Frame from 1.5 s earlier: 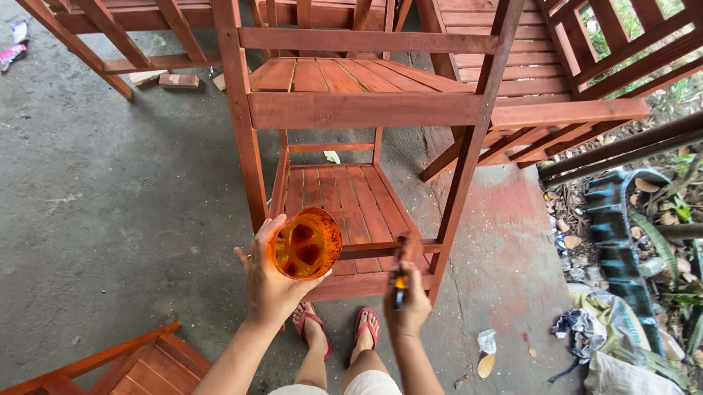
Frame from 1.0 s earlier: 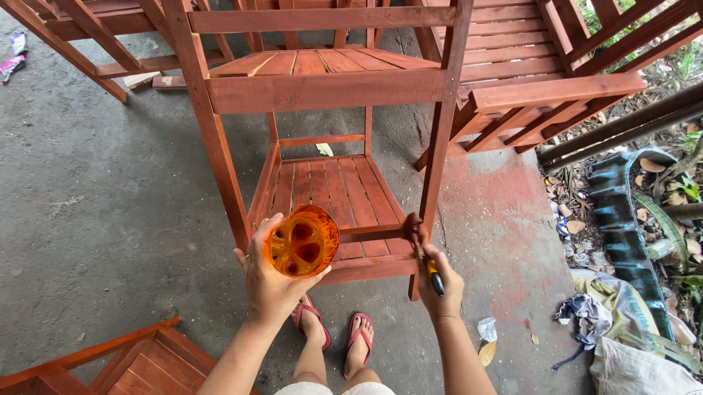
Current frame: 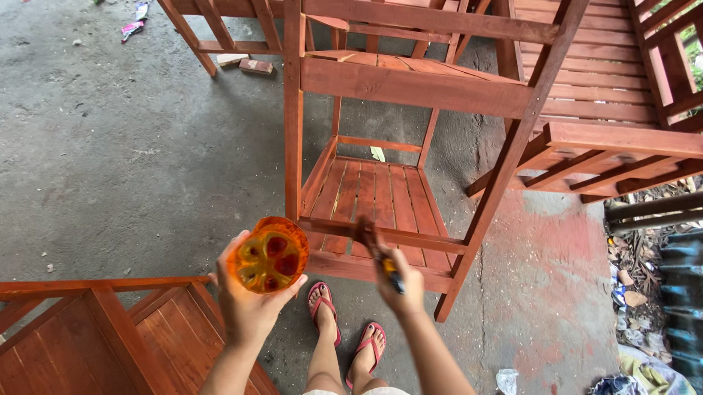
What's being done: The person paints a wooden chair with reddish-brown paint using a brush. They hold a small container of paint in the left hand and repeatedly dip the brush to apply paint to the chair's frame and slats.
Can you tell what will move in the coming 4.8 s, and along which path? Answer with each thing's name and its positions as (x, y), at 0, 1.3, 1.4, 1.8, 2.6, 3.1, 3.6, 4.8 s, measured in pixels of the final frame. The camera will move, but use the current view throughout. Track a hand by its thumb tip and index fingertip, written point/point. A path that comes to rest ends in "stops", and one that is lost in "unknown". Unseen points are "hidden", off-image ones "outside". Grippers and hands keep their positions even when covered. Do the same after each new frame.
orange plastic paint container: (269, 257) (261, 267) (262, 269) (259, 274) (270, 266) (286, 269) (267, 270) (354, 255)
paintbrush with yellow and black handle: (380, 252) (325, 259) (357, 269) (319, 258) (357, 265) (431, 279) (305, 294) (437, 284)
left hand: (302, 278)/(244, 237) (297, 286)/(233, 250) (300, 287)/(235, 252) (297, 290)/(230, 255) (306, 289)/(243, 247) (320, 292)/(262, 249) (306, 290)/(243, 250) (371, 271)/(330, 228)
right hand: (376, 259)/(383, 249) (337, 272)/(325, 258) (368, 280)/(352, 266) (330, 268)/(317, 252) (369, 278)/(354, 261) (426, 295)/(431, 272) (297, 281)/(298, 254) (431, 298)/(433, 269)

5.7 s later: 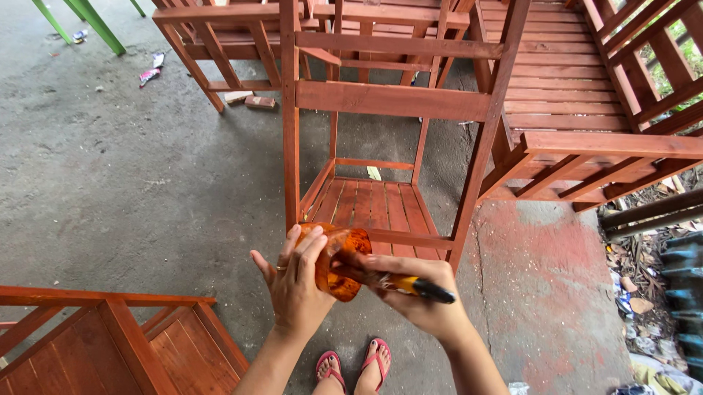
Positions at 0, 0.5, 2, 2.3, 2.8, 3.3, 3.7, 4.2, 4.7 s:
orange plastic paint container: (336, 261) (314, 277) (292, 335) (311, 335) (326, 334) (334, 337) (329, 335) (277, 342) (286, 337)
paintbrush with yellow and black handle: (387, 279) (423, 295) (432, 331) (398, 330) (425, 334) (428, 347) (436, 344) (327, 321) (344, 302)
left hand: (344, 271)/(321, 238) (339, 296)/(289, 262) (324, 351)/(267, 321) (341, 354)/(286, 319) (353, 357)/(301, 318) (361, 361)/(309, 320) (358, 356)/(305, 317) (310, 353)/(250, 332) (319, 349)/(258, 330)
right hand: (381, 290)/(373, 260) (426, 303)/(433, 285) (431, 333)/(430, 318) (403, 335)/(397, 318) (428, 341)/(421, 327) (430, 349)/(427, 340) (430, 349)/(434, 335) (328, 334)/(329, 312) (333, 305)/(338, 292)

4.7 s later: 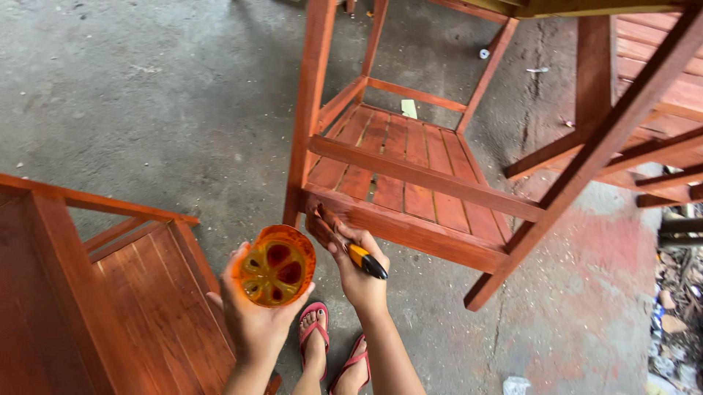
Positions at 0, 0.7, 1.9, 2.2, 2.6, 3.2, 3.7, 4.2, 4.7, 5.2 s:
orange plastic paint container: (275, 267) (269, 277) (317, 265) (323, 268) (301, 246) (283, 268) (287, 270) (290, 274) (280, 272) (274, 271)
paintbrush with yellow and black handle: (347, 242) (384, 254) (370, 298) (363, 292) (402, 238) (404, 251) (402, 253) (430, 273) (410, 271) (356, 261)
left hand: (310, 287)/(243, 252) (303, 291)/(233, 260) (322, 272)/(296, 243) (332, 275)/(302, 247) (326, 267)/(269, 232) (310, 289)/(249, 255) (316, 290)/(252, 256) (318, 294)/(256, 260) (312, 293)/(247, 257) (309, 291)/(243, 258)
right hand: (334, 243)/(342, 230) (375, 249)/(383, 241) (351, 299)/(353, 276) (351, 298)/(356, 274) (392, 241)/(402, 228) (392, 249)/(406, 238) (391, 248)/(402, 239) (419, 270)/(430, 258) (404, 270)/(412, 259) (351, 265)/(356, 250)

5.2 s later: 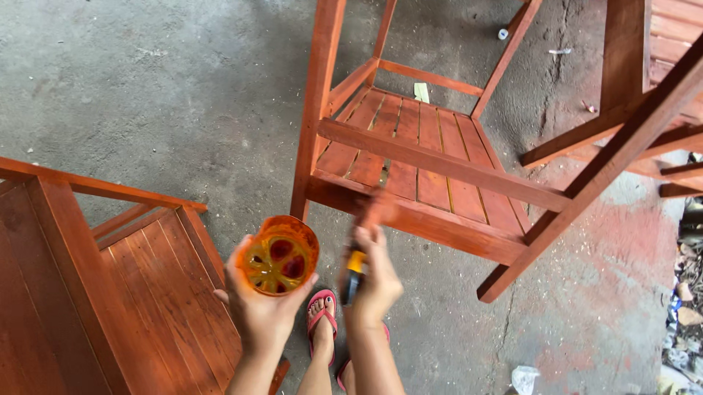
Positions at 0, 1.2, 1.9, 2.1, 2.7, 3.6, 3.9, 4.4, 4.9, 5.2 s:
orange plastic paint container: (279, 257) (290, 254) (299, 251) (277, 248) (265, 238) (274, 225) (280, 219) (297, 212) (313, 215) (325, 214)
paintbrush with yellow and black handle: (362, 247) (464, 288) (458, 287) (391, 275) (406, 272) (385, 216) (371, 221) (397, 231) (441, 254) (462, 261)
left hand: (315, 278)/(247, 243) (325, 275)/(258, 238) (333, 273)/(266, 233) (312, 269)/(244, 233) (304, 257)/(232, 223) (310, 247)/(243, 205) (313, 243)/(245, 197) (327, 239)/(261, 186) (342, 246)/(283, 187) (352, 247)/(295, 185)
right hand: (358, 252)/(363, 236) (456, 283)/(464, 275) (450, 278)/(461, 269) (382, 272)/(390, 263) (400, 268)/(409, 255) (383, 209)/(392, 210) (372, 215)/(380, 212) (392, 230)/(404, 226) (431, 250)/(443, 241) (450, 256)/(462, 245)

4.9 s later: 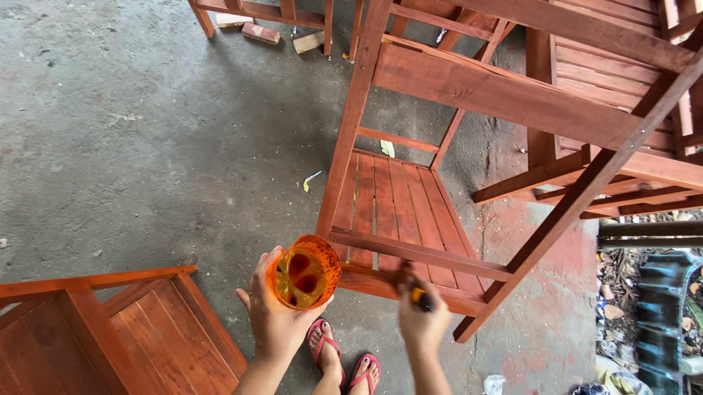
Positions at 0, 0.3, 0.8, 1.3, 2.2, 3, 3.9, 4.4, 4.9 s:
orange plastic paint container: (304, 273) (315, 272) (317, 268) (342, 279) (354, 281) (336, 281) (258, 298) (266, 295) (261, 292)
paintbrush with yellow and black handle: (412, 287) (429, 293) (423, 289) (447, 302) (434, 309) (438, 298) (362, 262) (350, 259) (339, 254)
left hand: (330, 297)/(276, 252) (340, 297)/(288, 251) (341, 295)/(291, 247) (359, 305)/(318, 254) (373, 306)/(330, 255) (359, 306)/(310, 258) (290, 315)/(222, 280) (297, 315)/(235, 274) (292, 313)/(227, 274)
right hand: (403, 285)/(412, 276) (419, 290)/(428, 279) (417, 291)/(426, 280) (447, 312)/(444, 292) (439, 322)/(433, 304) (436, 309)/(435, 296) (368, 248)/(366, 244) (356, 247)/(349, 249) (332, 252)/(340, 243)

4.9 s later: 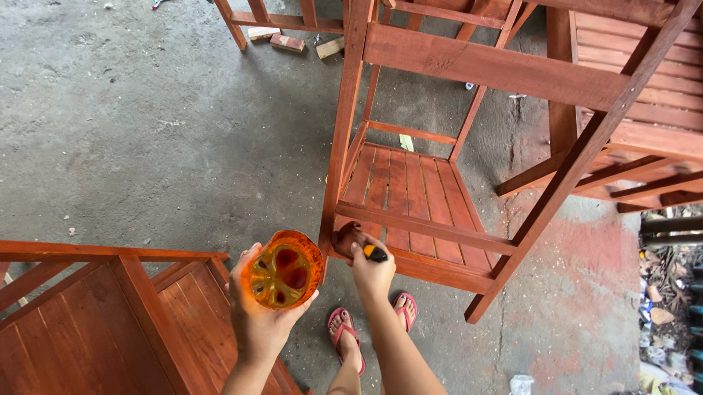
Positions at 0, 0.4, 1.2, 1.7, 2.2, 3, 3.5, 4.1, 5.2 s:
orange plastic paint container: (283, 271) (258, 279) (269, 260) (281, 226) (279, 215) (322, 221) (336, 226) (354, 225) (359, 226)
paintbrush with yellow and black handle: (360, 245) (317, 295) (350, 161) (359, 120) (352, 130) (513, 257) (362, 253) (503, 278) (504, 263)
left hand: (313, 293)/(253, 252) (293, 294)/(227, 263) (305, 277)/(235, 244) (318, 245)/(247, 207) (317, 238)/(249, 196) (350, 251)/(295, 196) (364, 256)/(311, 196) (381, 256)/(330, 198) (384, 260)/(336, 196)
right hand: (353, 243)/(361, 235) (316, 300)/(302, 288) (360, 185)/(340, 161) (363, 136)/(347, 122) (360, 161)/(340, 134) (501, 255)/(515, 241) (351, 241)/(357, 224) (495, 281)/(509, 268) (499, 268)/(509, 255)

